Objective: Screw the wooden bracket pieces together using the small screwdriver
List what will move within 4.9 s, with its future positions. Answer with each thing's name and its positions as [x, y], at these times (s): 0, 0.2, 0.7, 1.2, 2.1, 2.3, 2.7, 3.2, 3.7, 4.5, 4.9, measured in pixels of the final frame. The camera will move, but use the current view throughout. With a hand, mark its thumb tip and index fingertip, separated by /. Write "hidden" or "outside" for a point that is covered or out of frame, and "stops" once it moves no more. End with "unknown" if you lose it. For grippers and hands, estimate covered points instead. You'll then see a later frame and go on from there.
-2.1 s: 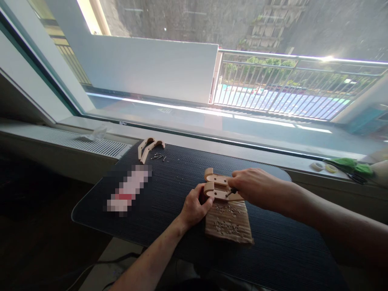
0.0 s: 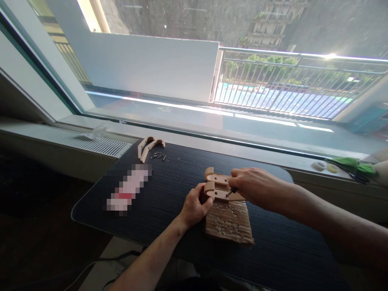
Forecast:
small black-handled screwdriver: [233, 190] [231, 188] [236, 187] [232, 188] [233, 187] [232, 187] [248, 179] [253, 188] [252, 192] [249, 192] [243, 190]
right hand: [238, 185]/[235, 191] [235, 184]/[236, 189] [239, 186]/[237, 183] [237, 184]/[237, 190] [239, 181]/[240, 189] [234, 180]/[239, 185] [249, 181]/[249, 178] [261, 185]/[259, 185] [258, 191]/[256, 191] [250, 185]/[249, 191] [242, 185]/[241, 188]

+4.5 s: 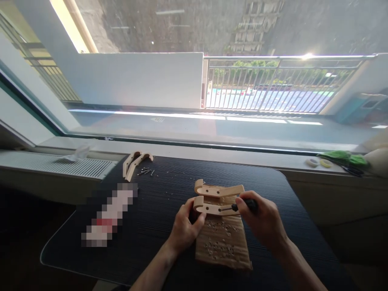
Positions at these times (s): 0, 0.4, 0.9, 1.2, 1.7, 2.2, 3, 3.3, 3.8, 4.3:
small black-handled screwdriver: [239, 206] [233, 205] [223, 199] [226, 201] [222, 207] [223, 209] [225, 204] [222, 209] [225, 206] [222, 207]
right hand: [239, 199]/[239, 204] [231, 199]/[231, 202] [219, 201]/[219, 200] [229, 205]/[225, 205] [223, 204]/[224, 208] [228, 203]/[226, 208] [230, 204]/[229, 203] [225, 204]/[223, 211] [230, 204]/[231, 204] [227, 202]/[228, 209]

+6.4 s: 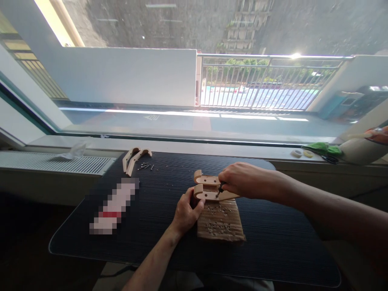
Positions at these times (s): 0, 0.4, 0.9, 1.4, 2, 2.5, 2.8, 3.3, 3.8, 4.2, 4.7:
right hand: [224, 186]/[230, 190] [228, 185]/[226, 192] [224, 183]/[231, 188] [225, 194]/[227, 200] [226, 185]/[225, 186] [222, 187]/[223, 192] [225, 184]/[225, 191] [227, 187]/[225, 194] [223, 184]/[226, 188] [229, 188]/[225, 195] [224, 182]/[229, 188]

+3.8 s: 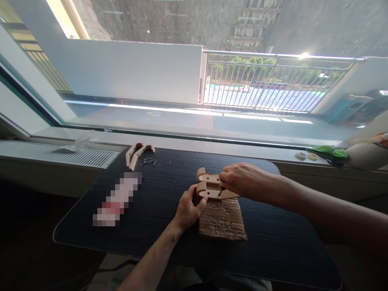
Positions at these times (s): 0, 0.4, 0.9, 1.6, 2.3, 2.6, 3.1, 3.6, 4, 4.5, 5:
right hand: [227, 182]/[230, 187] [234, 186]/[229, 193] [229, 181]/[234, 186] [230, 182]/[231, 188] [236, 184]/[231, 190] [227, 182]/[231, 186] [232, 184]/[230, 187] [224, 178]/[232, 184] [231, 184]/[228, 184] [224, 179]/[230, 183] [232, 187]/[227, 190]

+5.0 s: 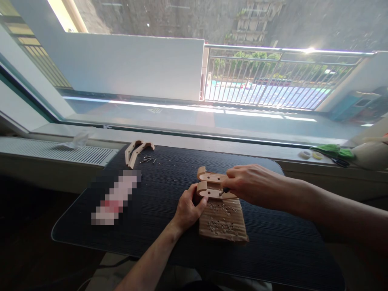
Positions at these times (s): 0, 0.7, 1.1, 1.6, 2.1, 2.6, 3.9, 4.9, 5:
small black-handled screwdriver: [226, 190] [227, 186] [224, 191] [229, 187] [224, 188] [226, 188] [255, 215] outside outside
wooden bracket assembly: [215, 187] [215, 186] [215, 185] [215, 186] [214, 185] [215, 186] [233, 201] [226, 269] [228, 270]
flat brown cardboard box: [222, 217] [222, 217] [222, 217] [222, 217] [222, 217] [222, 217] [234, 240] outside outside
left hand: [205, 197]/[204, 187] [206, 198]/[205, 187] [205, 198]/[204, 188] [206, 197]/[204, 188] [206, 197]/[204, 188] [206, 197]/[205, 188] [227, 219]/[218, 201] outside/[219, 263] outside/[218, 262]
right hand: [234, 187]/[229, 190] [229, 185]/[231, 184] [230, 187]/[228, 193] [233, 188]/[232, 182] [231, 185]/[229, 189] [229, 188]/[226, 184] [256, 214]/[255, 212] outside outside

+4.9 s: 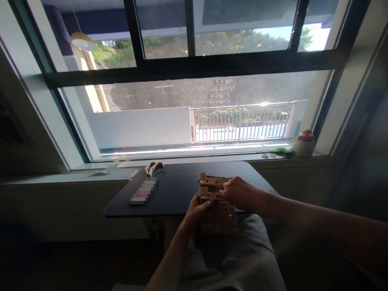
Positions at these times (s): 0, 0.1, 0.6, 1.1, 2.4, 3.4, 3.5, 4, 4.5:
right hand: [227, 194]/[228, 199] [227, 196]/[227, 200] [224, 197]/[225, 200] [225, 197]/[227, 199] [234, 197]/[231, 200] [227, 194]/[227, 196] [228, 195]/[229, 198] [232, 201]/[229, 204] [230, 198]/[228, 198]

